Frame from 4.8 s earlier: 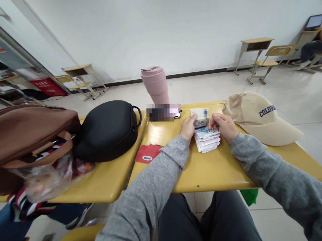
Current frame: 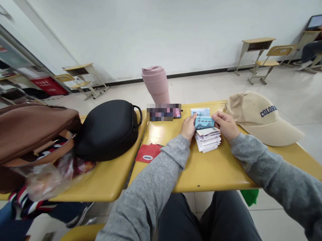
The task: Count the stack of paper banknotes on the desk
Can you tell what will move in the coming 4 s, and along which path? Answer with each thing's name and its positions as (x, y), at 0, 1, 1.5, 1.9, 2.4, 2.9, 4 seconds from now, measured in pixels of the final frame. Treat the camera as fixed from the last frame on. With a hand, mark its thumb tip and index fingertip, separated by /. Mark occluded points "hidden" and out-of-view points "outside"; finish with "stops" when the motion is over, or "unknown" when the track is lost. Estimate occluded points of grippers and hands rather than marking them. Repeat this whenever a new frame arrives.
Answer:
left hand: (197, 113)/(200, 117) (199, 113)/(200, 117) (203, 118)/(202, 118) (197, 113)/(199, 118) (197, 113)/(199, 118) (197, 113)/(199, 119) (203, 118)/(203, 117)

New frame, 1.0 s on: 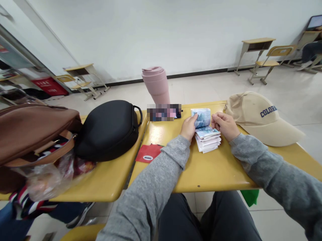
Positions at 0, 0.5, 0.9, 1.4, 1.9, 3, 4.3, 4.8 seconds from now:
left hand: (199, 113)/(200, 117) (204, 118)/(202, 118) (197, 113)/(200, 118) (197, 113)/(199, 119) (197, 113)/(199, 119) (204, 118)/(203, 117) (196, 113)/(199, 118) (199, 113)/(201, 117)

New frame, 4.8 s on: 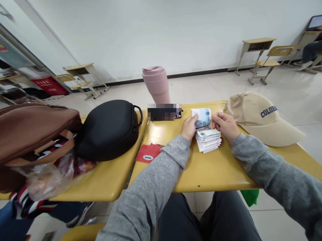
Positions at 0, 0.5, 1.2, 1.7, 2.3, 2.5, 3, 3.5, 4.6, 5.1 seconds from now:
left hand: (199, 113)/(201, 116) (203, 117)/(202, 118) (199, 113)/(201, 117) (197, 113)/(200, 117) (198, 113)/(200, 118) (198, 113)/(200, 118) (200, 114)/(201, 117) (203, 118)/(203, 118) (198, 113)/(200, 118) (198, 113)/(201, 118)

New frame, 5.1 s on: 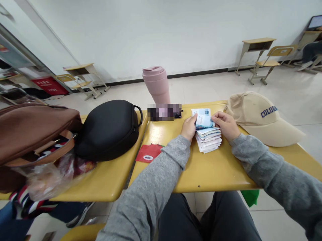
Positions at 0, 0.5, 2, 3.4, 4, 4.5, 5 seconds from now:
left hand: (198, 113)/(201, 118) (199, 113)/(201, 118) (199, 113)/(201, 118) (198, 113)/(200, 118) (198, 113)/(200, 118) (200, 114)/(201, 117) (204, 117)/(202, 118)

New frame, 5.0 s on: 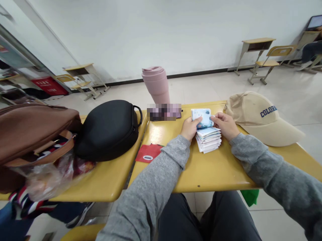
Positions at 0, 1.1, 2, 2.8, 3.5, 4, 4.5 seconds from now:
left hand: (203, 117)/(202, 118) (196, 112)/(199, 116) (198, 113)/(200, 117) (203, 117)/(202, 118) (198, 112)/(199, 119) stops

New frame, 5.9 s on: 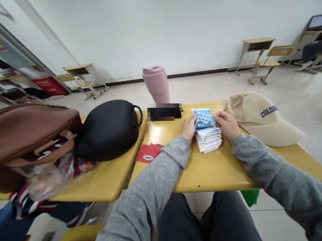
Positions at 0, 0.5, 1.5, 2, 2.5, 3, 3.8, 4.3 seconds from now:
left hand: (197, 113)/(200, 118) (197, 113)/(201, 118) (203, 116)/(203, 115) (204, 118)/(203, 117) (203, 117)/(203, 118) (204, 118)/(203, 118) (195, 112)/(198, 118) (194, 112)/(198, 117)

